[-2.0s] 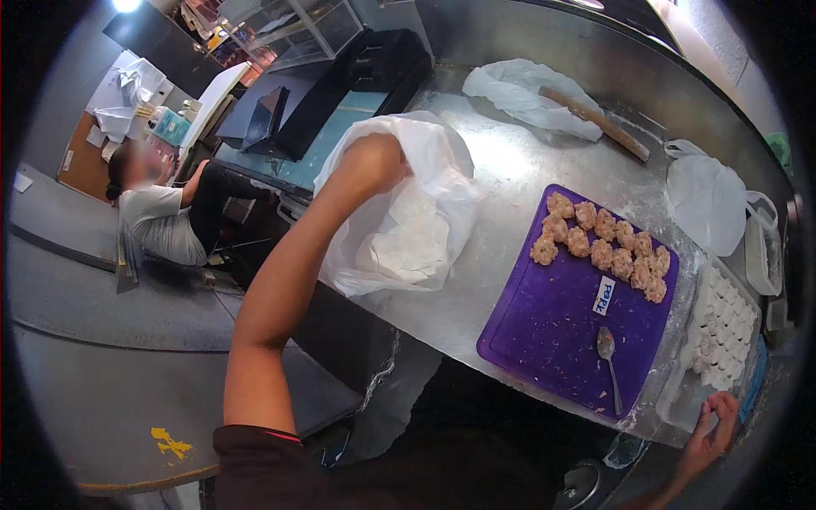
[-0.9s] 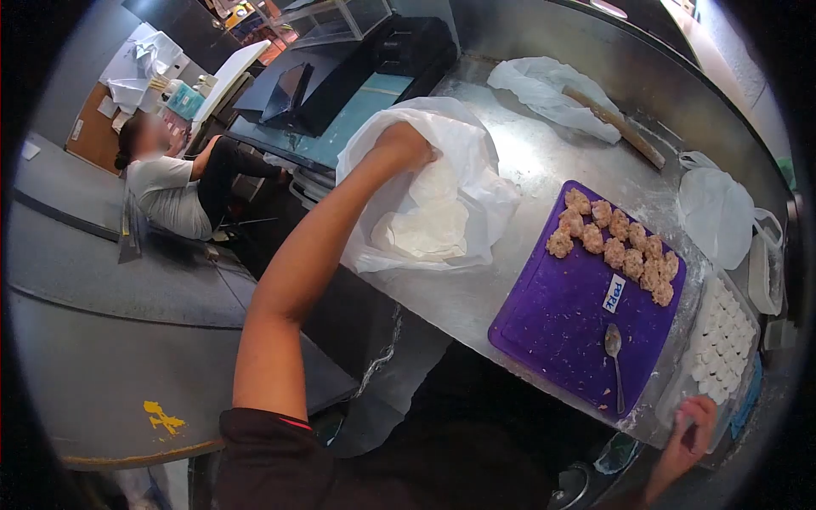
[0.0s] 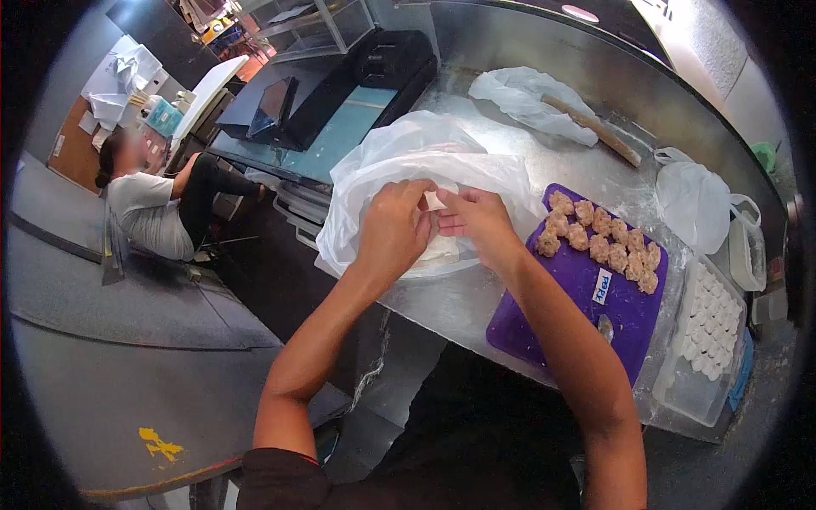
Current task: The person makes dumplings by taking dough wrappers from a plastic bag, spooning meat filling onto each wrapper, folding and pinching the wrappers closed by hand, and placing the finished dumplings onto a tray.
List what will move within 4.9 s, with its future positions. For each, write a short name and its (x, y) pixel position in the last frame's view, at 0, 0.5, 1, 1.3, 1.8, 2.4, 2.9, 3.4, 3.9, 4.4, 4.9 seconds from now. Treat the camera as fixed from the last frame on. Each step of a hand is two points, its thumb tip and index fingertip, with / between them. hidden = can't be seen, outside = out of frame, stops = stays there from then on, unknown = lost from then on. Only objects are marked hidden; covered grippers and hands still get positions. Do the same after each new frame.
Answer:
metal spoon: (607, 334) (607, 334) (607, 334) (607, 334) (607, 334) (607, 334) (611, 335) (615, 335) (607, 283) (563, 246) (582, 279)
round white dough wrapper: (433, 200) (445, 210) (447, 204) (446, 199) (448, 196) (445, 196) (459, 215) (467, 286) (493, 230) (478, 267) (525, 283)
ball of minced pork filling: (548, 244) (548, 244) (548, 244) (548, 244) (548, 244) (548, 244) (548, 244) (548, 244) (548, 244) (535, 241) (543, 273)
left hand: (422, 209)/(429, 184) (422, 216)/(426, 197) (421, 207)/(421, 194) (420, 204)/(423, 188) (419, 196)/(421, 182) (434, 189)/(428, 176) (424, 177)/(420, 166) (479, 285)/(479, 269) (501, 223)/(502, 220) (474, 248)/(482, 247) (512, 276)/(528, 260)
right hand: (438, 191)/(439, 200) (453, 199)/(452, 192) (447, 209)/(457, 203) (441, 211)/(447, 190) (441, 200)/(453, 189) (456, 198)/(469, 207) (460, 227)/(455, 209) (620, 324)/(631, 309) (620, 291)/(623, 291) (575, 245)/(573, 247) (590, 286)/(590, 278)

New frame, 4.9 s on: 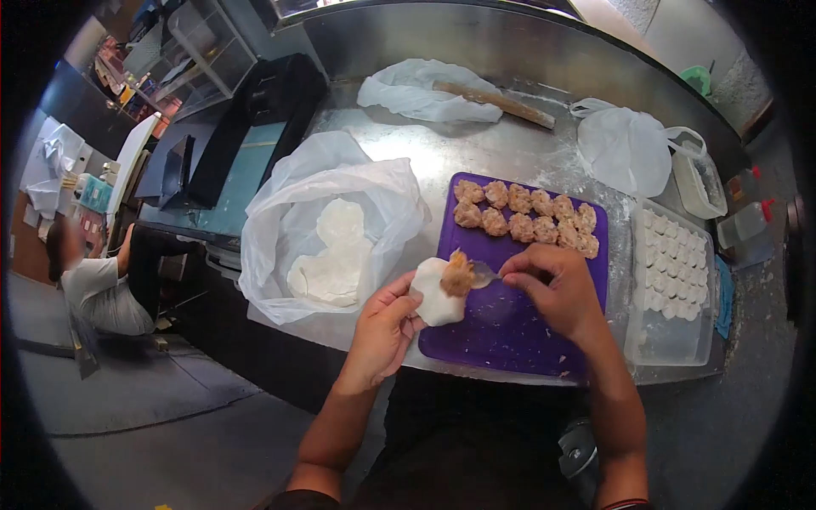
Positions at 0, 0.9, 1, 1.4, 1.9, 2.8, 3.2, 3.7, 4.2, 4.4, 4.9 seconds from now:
metal spoon: (495, 275) (538, 316) (551, 307) (562, 315) (562, 323) stops
round white dough wrapper: (437, 292) (496, 320) (497, 320) (489, 323) (517, 343) (537, 375) (544, 387) (539, 395) (531, 389) (524, 389) (510, 384)
ball of minced pork filling: (456, 275) (498, 326) (500, 321) (491, 323) (515, 345) (532, 369) (540, 382) (540, 385) (538, 381) hidden hidden
left hand: (420, 290)/(437, 267) (478, 317)/(495, 291) (478, 318)/(497, 290) (472, 316)/(488, 291) (506, 322)/(523, 310) (528, 361)/(542, 342) (522, 395)/(538, 371) (526, 397)/(531, 375) (519, 388)/(525, 370) (517, 384)/(522, 371) (508, 380)/(508, 369)
right hand: (509, 278)/(508, 269) (556, 336)/(554, 315) (563, 327)/(564, 306) (575, 331)/(573, 318) (519, 379)/(519, 375) (540, 369)/(563, 352) (567, 393)/(592, 362) (552, 405)/(567, 388) (542, 390)/(557, 376) (531, 385)/(547, 371) (520, 379)/(537, 364)

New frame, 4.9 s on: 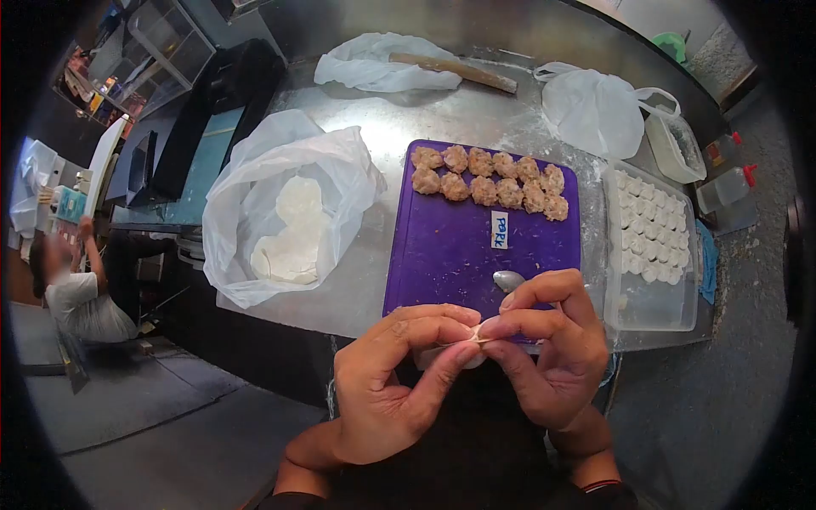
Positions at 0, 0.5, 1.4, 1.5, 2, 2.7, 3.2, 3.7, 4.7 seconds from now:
round white dough wrapper: (467, 349) (467, 353) (466, 359) (468, 358) (487, 364) (499, 363) (521, 337) (563, 359) (586, 359)
ball of minced pork filling: hidden hidden hidden hidden hidden hidden (519, 328) (555, 361) hidden
left hand: (464, 344)/(463, 332) (464, 343)/(464, 332) (460, 349)/(456, 337) (460, 349)/(459, 336) (480, 366)/(480, 348) (496, 366)/(497, 350) (510, 370)/(501, 320) (537, 385)/(541, 362) (562, 361)/(568, 344)
right hand: (480, 344)/(495, 326) (478, 345)/(488, 331) (487, 337)/(497, 325) (491, 339)/(501, 327) (495, 359)/(512, 350) (509, 368)/(519, 350) (529, 353)/(552, 322) (577, 355)/(596, 335) (596, 340)/(617, 331)

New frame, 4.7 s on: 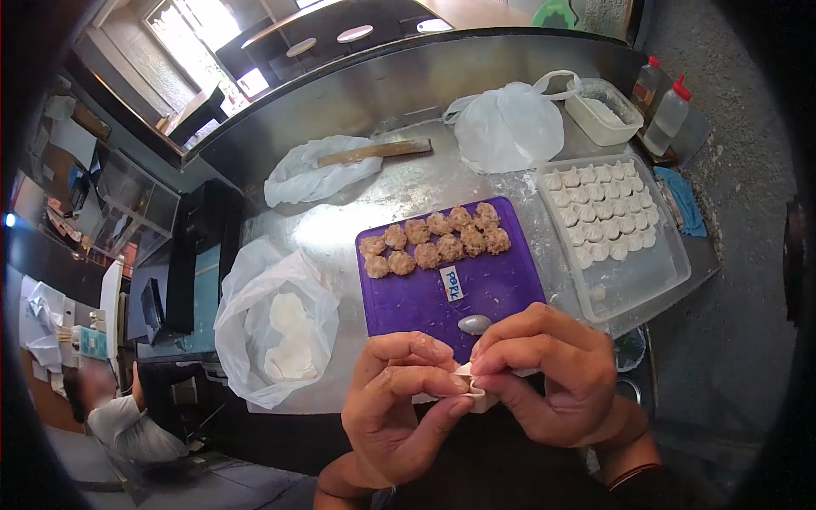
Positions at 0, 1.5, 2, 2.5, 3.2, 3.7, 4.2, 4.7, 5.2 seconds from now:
round white dough wrapper: (473, 389) (465, 389) (477, 383) (464, 376) (648, 262) (661, 237) stops
left hand: (465, 393)/(455, 381) (471, 419)/(455, 390) (490, 401)/(462, 357) (470, 396)/(452, 355) (462, 372)/(462, 345) (470, 366)/(471, 341) (486, 361)/(487, 338) (478, 371)/(477, 345) (266, 333)/(261, 323)
right hand: (473, 374)/(483, 363) (473, 408)/(474, 395) (487, 398)/(477, 379) (489, 389)/(481, 358) (659, 258)/(660, 252) (668, 232)/(668, 226) (665, 230)/(664, 223) (687, 219)/(681, 209) (682, 258)/(678, 244)

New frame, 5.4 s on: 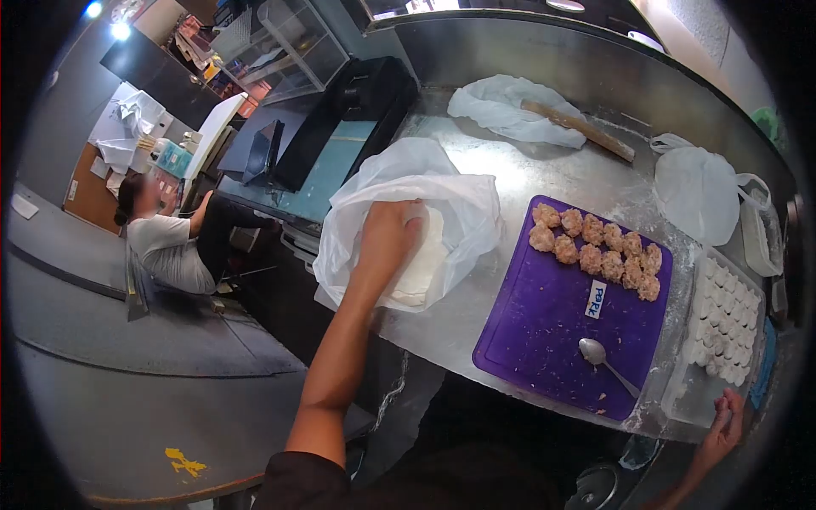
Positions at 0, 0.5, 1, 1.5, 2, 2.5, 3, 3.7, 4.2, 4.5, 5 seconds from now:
metal spoon: (608, 366) (608, 366) (608, 366) (608, 366) (608, 366) (607, 363) (644, 346) (657, 305) (625, 347) (638, 335) (610, 345)
round white dough wrapper: (427, 227) (417, 244) (398, 259) (413, 250) (419, 221) (418, 223) (410, 218) (532, 317) (582, 341) (584, 346) (574, 343)
ball of minced pork filling: (649, 288) (649, 288) (649, 288) (649, 288) (649, 288) (649, 288) (649, 288) (641, 293) (602, 336) (587, 341) (575, 348)
left hand: (416, 216)/(414, 199) (402, 242)/(404, 236) (374, 267)/(376, 256) (392, 242)/(398, 231) (413, 203)/(415, 195) (418, 232)/(429, 213) (397, 205)/(395, 198) (531, 308)/(544, 292) (572, 351)/(596, 319) (570, 354)/(591, 320) (566, 349)/(582, 316)
right hand: (726, 403)/(729, 391) (712, 406)/(714, 396) (703, 397)/(704, 388) (704, 399)/(707, 386) (697, 405)/(696, 398) (609, 384)/(621, 365) (653, 364)/(659, 362) (665, 314)/(668, 306) (632, 358)/(637, 350) (644, 351)/(648, 347) (626, 365)/(625, 354)

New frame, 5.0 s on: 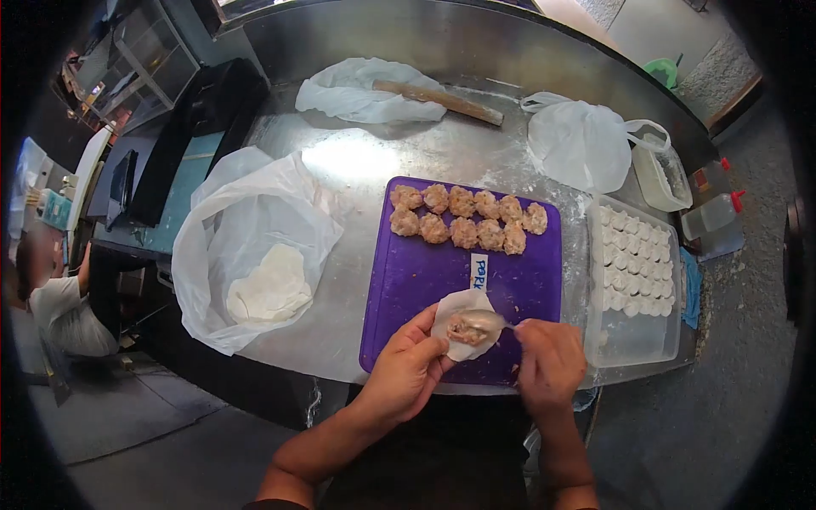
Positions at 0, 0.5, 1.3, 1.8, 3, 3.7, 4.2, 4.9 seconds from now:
metal spoon: (502, 324) (516, 332) (544, 336) (513, 346) stops
round white dough wrapper: (464, 325) (461, 328) (455, 332) (478, 344) (508, 361) (508, 375) (498, 382) (477, 374)
ball of minced pork filling: (467, 330) (463, 331) (456, 332) (476, 346) hidden (507, 372) hidden hidden
right hand: (529, 336)/(524, 328) (537, 349)/(534, 338) (553, 344)/(555, 338) (518, 381)/(515, 369) (502, 372)/(506, 362) (522, 392)/(546, 359) (498, 390)/(510, 374) (480, 381)/(498, 361)

